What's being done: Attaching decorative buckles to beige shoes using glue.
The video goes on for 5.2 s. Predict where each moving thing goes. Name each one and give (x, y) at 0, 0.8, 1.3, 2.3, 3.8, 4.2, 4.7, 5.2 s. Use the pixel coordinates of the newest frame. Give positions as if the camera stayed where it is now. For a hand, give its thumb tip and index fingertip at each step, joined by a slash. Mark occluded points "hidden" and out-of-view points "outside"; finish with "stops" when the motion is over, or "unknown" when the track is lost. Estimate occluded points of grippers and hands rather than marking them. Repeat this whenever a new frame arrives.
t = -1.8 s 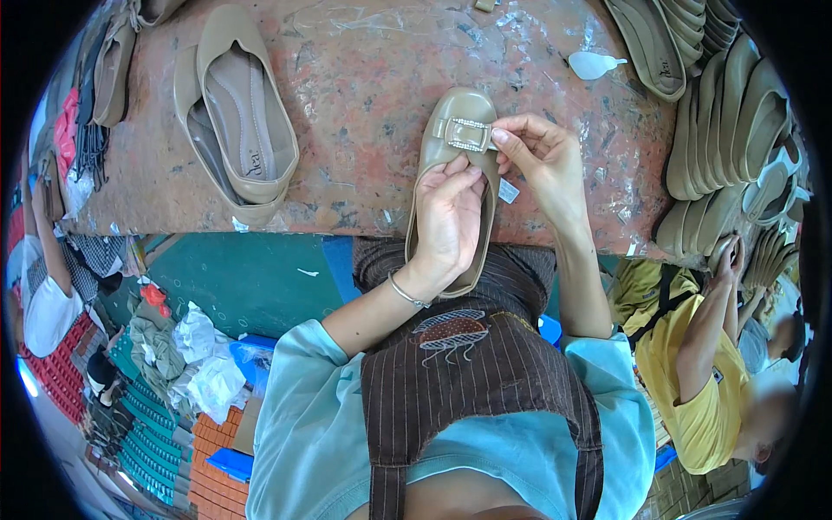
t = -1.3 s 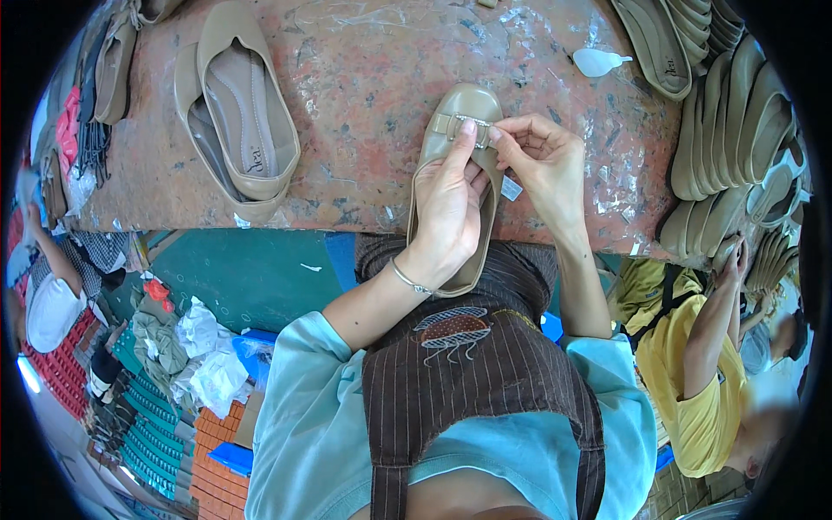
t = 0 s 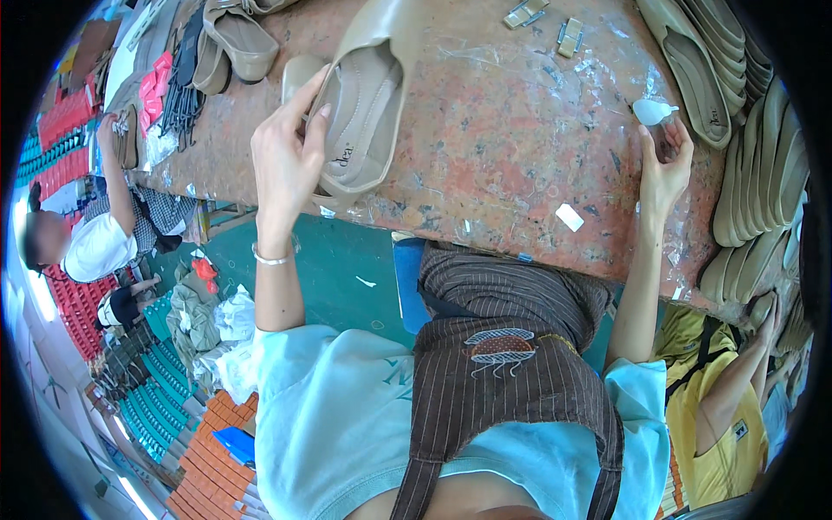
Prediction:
beige flat shoe: (365, 97) (508, 190) (510, 184) (512, 225) stops
small white glue bottle: (653, 112) (653, 112) (616, 178) (560, 193) (642, 126) (612, 135) stops
decorative buckle on beige strap: (569, 36) (569, 36) (569, 36) (569, 36) (569, 36) (569, 36) (585, 54) (532, 172)
left hand: (325, 110)/(318, 75) (476, 211)/(463, 162) (509, 169)/(510, 149) (529, 220)/(532, 191) (528, 223)/(517, 215) (523, 219)/(516, 209) (523, 217)/(506, 214) (525, 210)/(531, 190)
right hand: (643, 127)/(672, 121) (639, 114)/(652, 113) (597, 183)/(605, 160) (560, 204)/(570, 197) (633, 131)/(642, 122) (591, 124)/(601, 107) (584, 53)/(586, 38) (542, 176)/(545, 168)

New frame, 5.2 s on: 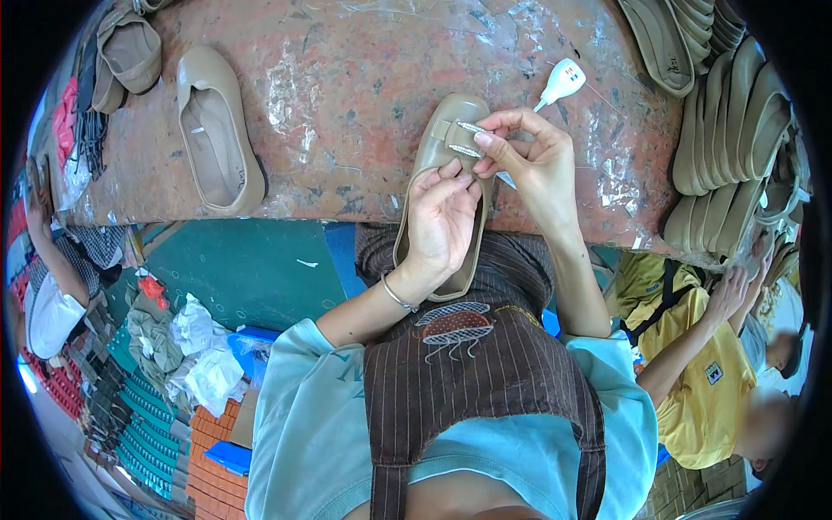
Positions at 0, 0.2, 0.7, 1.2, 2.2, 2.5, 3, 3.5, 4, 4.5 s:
beige flat shoe: (445, 195) (444, 195) (446, 196) (387, 194) (114, 57) stops
beige flat shoe: (217, 131) (217, 131) (217, 131) (217, 131) (382, 151) (468, 185) (465, 174) stops
small white glue bottle: (563, 81) (563, 81) (563, 81) (563, 81) (607, 113) (590, 157) (545, 144) (523, 129) (517, 129) (545, 123)
decorative buckle on beige strap: (465, 138) (461, 140) (463, 137) (375, 178) hidden hidden hidden hidden hidden hidden
left hand: (460, 175)/(465, 151) (461, 173)/(465, 149) (446, 136)/(460, 130) (337, 190)/(354, 159) (327, 164)/(319, 113) (424, 194)/(423, 147) (473, 151)/(471, 122) (471, 136)/(479, 122) (475, 136)/(481, 120) (473, 140)/(477, 128)
right hand: (477, 135)/(479, 124) (474, 137)/(475, 132) (472, 141)/(494, 137) (590, 112)/(579, 88) (584, 119)/(585, 93) (572, 160)/(579, 140) (538, 154)/(543, 133) (529, 142)/(528, 120) (528, 142)/(526, 122) (551, 137)/(550, 112)

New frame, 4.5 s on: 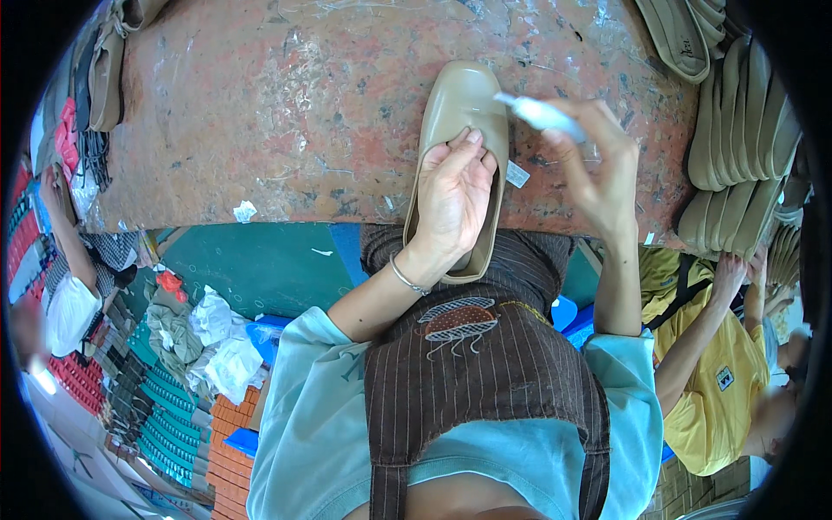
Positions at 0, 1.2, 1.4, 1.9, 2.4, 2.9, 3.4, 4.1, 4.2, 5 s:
beige flat shoe: (459, 169) (456, 170) (455, 170) (456, 170) (456, 170) (448, 194) (95, 139) (37, 216) (37, 216) hidden
beige flat shoe: (675, 36) (675, 36) (675, 36) (675, 36) (675, 36) (675, 36) (675, 36) (675, 36) (675, 36) outside
small white glue bottle: (543, 116) outside stops
decorative buckle on beige strap: hidden (530, 17) (531, 78) (471, 111) (467, 109) hidden hidden hidden hidden hidden
left hand: (467, 135)/(471, 123) (468, 136)/(465, 133) (467, 136)/(470, 128) (470, 133)/(476, 107) (464, 116)/(475, 103) (342, 131)/(359, 118) (84, 121)/(82, 112) (164, 109)/(143, 112) (169, 111)/(146, 113) (687, 93)/(671, 56)
right hand: (551, 130)/(549, 103) (535, 28)/(519, 8) (544, 83)/(526, 70) (494, 103)/(486, 98) (490, 110)/(501, 104) (603, 138)/(613, 136) (725, 165)/(750, 166) unknown

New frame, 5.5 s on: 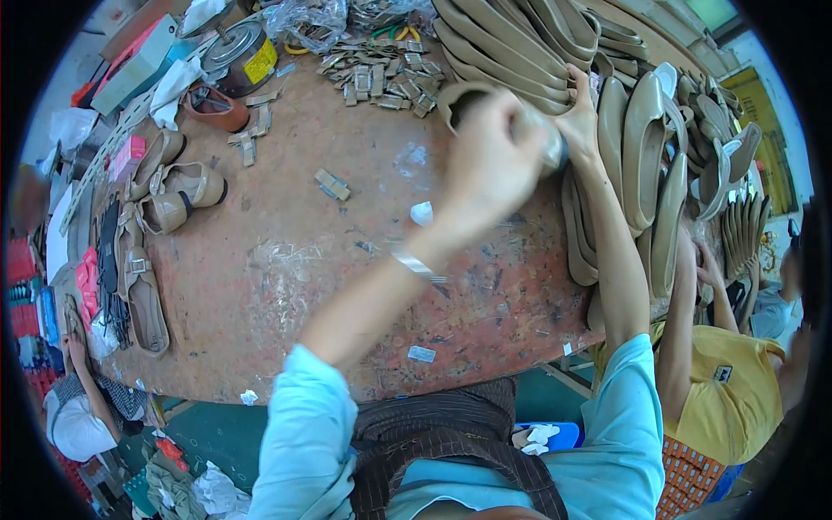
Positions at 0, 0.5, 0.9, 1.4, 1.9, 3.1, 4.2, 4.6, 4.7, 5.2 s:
beige flat shoe: (497, 120) (215, 310) stops
stack of nested beige shoes: (507, 55) (480, 80) (454, 83) (362, 77) (335, 125) (322, 399) (277, 338) (262, 329) (263, 326) (271, 346)
beige flat shoe: hidden hidden hidden hidden hidden (258, 308) (332, 312) stops
beige flat shoe: hidden hidden hidden hidden hidden hidden (291, 311) (226, 359) (223, 353) (244, 319)
left hand: (530, 133)/(521, 130) (226, 332)/(222, 321) (250, 344)/(221, 322) (273, 343)/(231, 319) (272, 348)/(236, 325) (273, 370)/(304, 338) (248, 372)/(272, 348) (239, 382)/(261, 350) (238, 382)/(261, 352) (241, 378)/(254, 354)
right hand: (528, 109)/(563, 65) (504, 128)/(532, 76) (488, 130)/(507, 81) (394, 119)/(416, 69) (366, 155)/(381, 112) (308, 424)/(304, 408) (318, 372)/(322, 355) (310, 431)/(300, 418) (311, 433)/(291, 414) (377, 379)/(384, 367)

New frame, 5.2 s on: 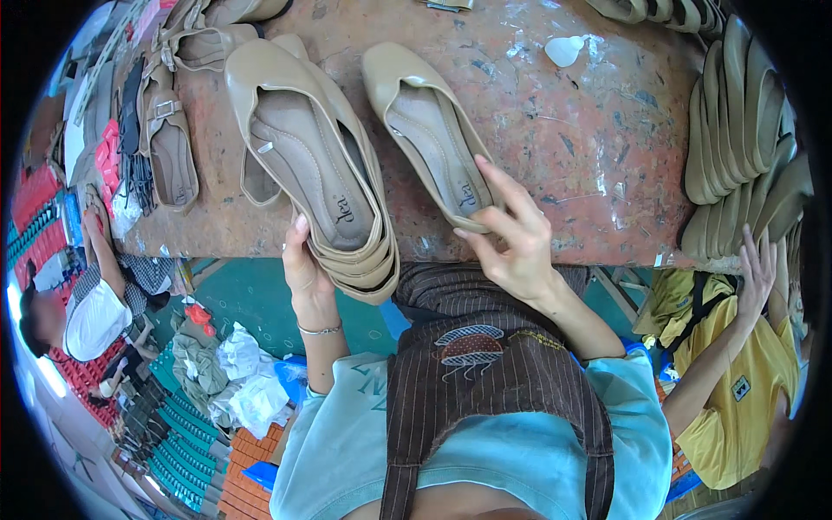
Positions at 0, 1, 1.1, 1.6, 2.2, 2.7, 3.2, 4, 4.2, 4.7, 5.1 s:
beige flat shoe: (433, 136) (498, 188) (503, 214) (478, 231) (479, 215) (521, 224) (519, 243) (486, 202) (413, 139) (414, 144) (438, 166)
beige flat shoe: (302, 146) (286, 177) (286, 177) (286, 177) (286, 177) (286, 177) (286, 177) (286, 177) (283, 169) (145, 246) (292, 169)
left hand: (288, 224)/(307, 193) (450, 249)/(421, 180) (439, 232)/(441, 170) (439, 200)/(495, 181) (469, 194)/(493, 178) (485, 267)/(483, 208) (478, 271)/(486, 215) (408, 253)/(376, 222) (289, 205)/(277, 186) (181, 277)/(171, 246) (292, 234)/(264, 189)
right hand: (469, 234)/(482, 220) (587, 264)/(541, 227) (574, 308)/(543, 270) (512, 339)/(529, 313) (494, 281)/(503, 277) (513, 255)/(504, 245) (513, 269)/(495, 270) (465, 274)/(475, 258) (412, 221)/(426, 208) (442, 196)/(454, 167) (483, 226)/(488, 179)

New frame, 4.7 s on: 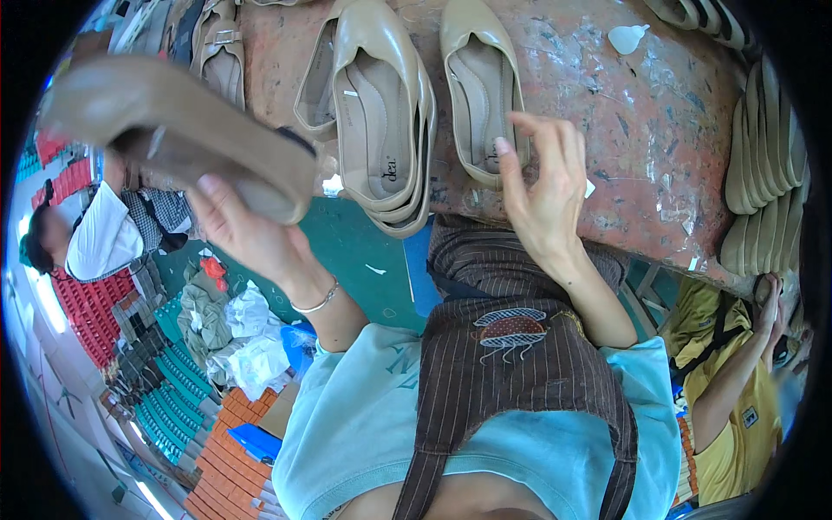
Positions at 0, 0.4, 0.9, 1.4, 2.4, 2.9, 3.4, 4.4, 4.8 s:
beige flat shoe: (482, 88) (499, 122) (505, 148) (530, 170) (541, 190) stops
beige flat shoe: (182, 136) (355, 93) (359, 86) stops
small white glue bottle: (627, 38) (627, 38) (627, 38) (629, 83) (590, 163) (591, 162) (623, 155) (615, 88) (615, 88)
decorative buckle on beige strap: hidden hidden outside outside hidden hidden hidden hidden (563, 144)
left hand: (212, 175)/(209, 147) (340, 158)/(321, 109) (503, 120)/(499, 99) (532, 160)/(521, 143) (561, 189)/(565, 157) (563, 189)/(569, 156) (562, 188)/(559, 163) (556, 186)/(549, 175) (556, 187)/(565, 160)
right hand: (502, 144)/(519, 117) (535, 189)/(545, 145) (618, 67)/(647, 50) (608, 91)/(611, 80) (583, 177)/(594, 165) (586, 176)/(601, 170) (618, 169)/(622, 155) outside (574, 149)/(572, 137)

